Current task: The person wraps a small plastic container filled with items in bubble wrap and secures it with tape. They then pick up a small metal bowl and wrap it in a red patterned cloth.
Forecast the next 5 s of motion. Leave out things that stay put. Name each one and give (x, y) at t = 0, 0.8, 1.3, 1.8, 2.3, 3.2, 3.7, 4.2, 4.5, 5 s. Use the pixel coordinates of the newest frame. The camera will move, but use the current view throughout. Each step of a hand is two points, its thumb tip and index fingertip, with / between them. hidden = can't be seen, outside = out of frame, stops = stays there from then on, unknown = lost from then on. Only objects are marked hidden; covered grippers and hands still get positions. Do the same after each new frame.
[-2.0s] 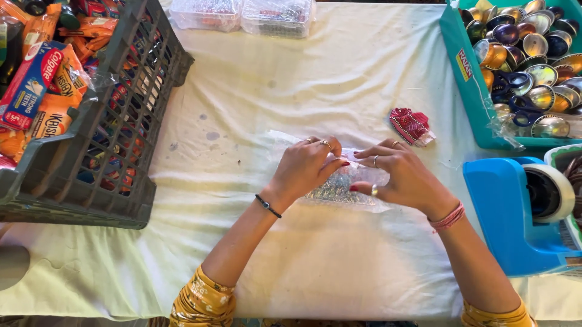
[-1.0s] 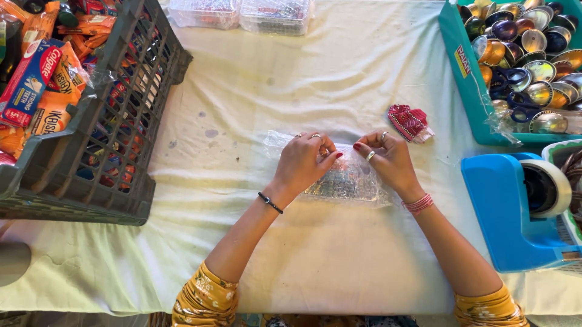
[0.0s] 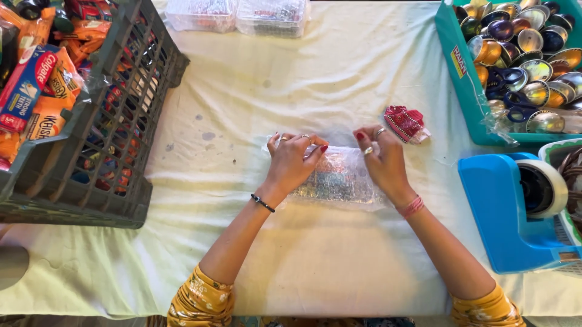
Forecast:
bubble-wrapped plastic container: (331, 175) (332, 171) (351, 137) (349, 191) (346, 194) (344, 200) (349, 204) (349, 200) (348, 199) (344, 203)
left hand: (322, 148)/(324, 145) (305, 128)/(289, 142) (334, 164)/(315, 114) (329, 165)/(340, 149) (332, 144)/(336, 147) (339, 141)/(347, 139) (347, 144)/(356, 137) (329, 142)/(330, 143) (333, 141)/(336, 148) (335, 144)/(338, 147)
right hand: (358, 138)/(357, 135) (328, 205)/(333, 154) (349, 175)/(370, 132) (375, 147)/(378, 127) (362, 143)/(350, 136) (359, 147)/(353, 141) (360, 148)/(360, 140) (364, 146)/(358, 149) (369, 146)/(362, 150) (359, 152)/(352, 153)

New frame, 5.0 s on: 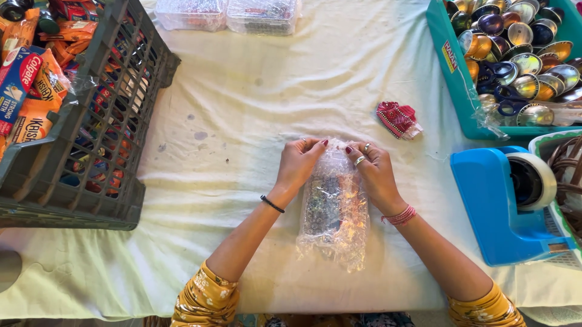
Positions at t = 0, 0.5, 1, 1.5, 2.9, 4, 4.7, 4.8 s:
bubble-wrapped plastic container: (335, 203) (334, 204) (334, 207) (334, 212) (331, 198) (334, 200) (322, 210) (320, 213)
left hand: (325, 143)/(329, 146) (329, 147)/(330, 147) (328, 153)/(336, 148) (327, 160)/(336, 160) (326, 148)/(322, 143) (331, 151)/(334, 140) (313, 157)/(321, 152) (310, 162)/(319, 156)
right hand: (349, 150)/(343, 152) (349, 150)/(351, 145) (355, 155)/(349, 154) (345, 160)/(349, 153) (350, 160)/(343, 130) (344, 158)/(343, 153) (321, 167)/(323, 119) (317, 166)/(317, 118)

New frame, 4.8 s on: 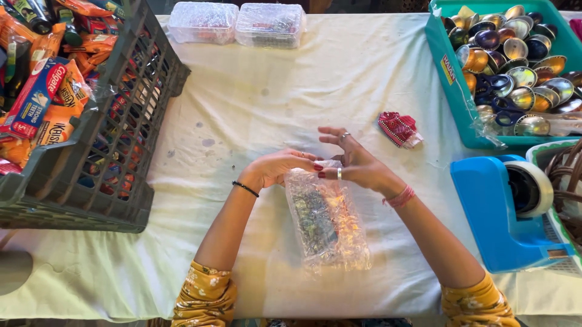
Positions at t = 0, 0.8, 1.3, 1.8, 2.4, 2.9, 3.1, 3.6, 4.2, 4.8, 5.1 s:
bubble-wrapped plastic container: (326, 216) (320, 180) (324, 181) (324, 179) (325, 180) (331, 179) (328, 176) (330, 177) stops
strip of clear tape: hidden hidden (569, 225) (579, 238) (541, 286) (333, 146) (307, 133) stops
left hand: (316, 167)/(325, 162) (298, 140)/(297, 136) (299, 142)/(301, 140) (299, 140)/(301, 140) (300, 141)/(302, 140) (308, 140)/(297, 129) (309, 141)/(293, 122) (319, 143)/(292, 117) stops
right hand: (323, 171)/(324, 125) outside (567, 234)/(576, 244) outside (558, 289)/(565, 290) (346, 147)/(341, 150) (325, 130)/(323, 136) (315, 131)/(322, 139) (322, 135)/(317, 134) (319, 130)/(309, 125) (310, 134)/(314, 126)

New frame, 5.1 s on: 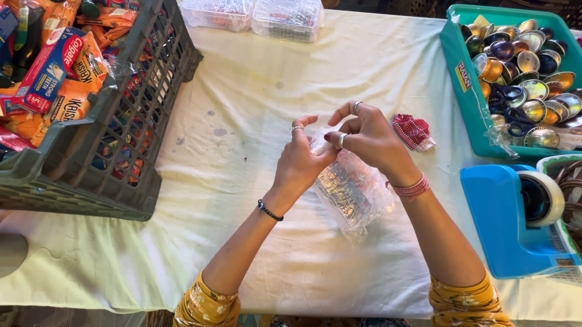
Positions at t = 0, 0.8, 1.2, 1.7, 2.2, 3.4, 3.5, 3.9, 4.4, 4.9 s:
bubble-wrapped plastic container: (348, 183) (341, 182) (344, 180) (337, 152) (336, 196) (348, 185) (349, 186) (341, 183) (342, 184) (345, 187)
left hand: (339, 149)/(310, 118) (329, 153)/(309, 126) (334, 155)/(312, 124) (296, 128)/(299, 119) (348, 174)/(351, 164) (359, 148)/(339, 136) (365, 152)/(340, 135) (339, 141)/(336, 137) (341, 142)/(344, 136) (349, 146)/(350, 137)
right hand: (330, 136)/(334, 127) (320, 143)/(345, 139) (329, 147)/(353, 134) (368, 165)/(368, 135) (369, 154)/(359, 140) (384, 151)/(374, 147) (384, 150)/(375, 147) (396, 146)/(378, 143) (383, 144)/(381, 144) (382, 147)/(367, 137)

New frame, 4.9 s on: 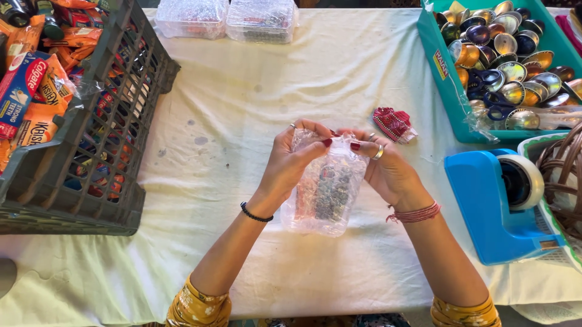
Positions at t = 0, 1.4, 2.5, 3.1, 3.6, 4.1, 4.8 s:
bubble-wrapped plastic container: (326, 185) (321, 188) (334, 156) (340, 145) (338, 146) (335, 146) (334, 151)
left hand: (325, 144)/(325, 135) (310, 131)/(315, 136) (330, 158)/(320, 111) (319, 139)/(330, 123) (328, 143)/(340, 130) (324, 143)/(318, 119) (322, 145)/(330, 133)
right hand: (358, 142)/(344, 133) (338, 153)/(330, 144) (339, 171)/(347, 169) (345, 153)/(357, 134) (343, 154)/(352, 138) (343, 153)/(346, 137) (337, 162)/(337, 145)

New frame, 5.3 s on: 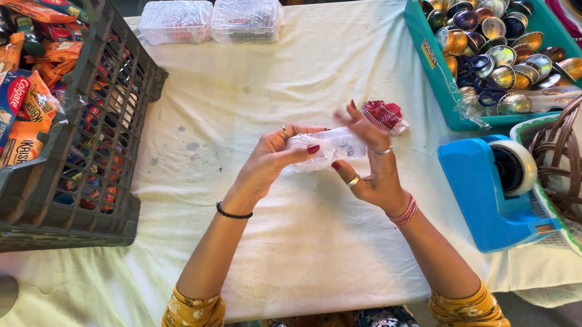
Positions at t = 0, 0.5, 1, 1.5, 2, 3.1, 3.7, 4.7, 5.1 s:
left hand: (310, 150)/(320, 133) (320, 143)/(309, 129) (327, 151)/(321, 133) (319, 143)/(317, 136) (323, 145)/(300, 128) (314, 144)/(318, 129) (318, 146)/(313, 130) (314, 149)/(322, 137) (316, 152)/(325, 139)
right hand: (333, 164)/(351, 128) (335, 155)/(350, 132) (333, 153)/(348, 133) (330, 158)/(337, 136) (335, 152)/(343, 132) (334, 148)/(342, 131) (334, 158)/(334, 142) outside (545, 213)/(557, 223)

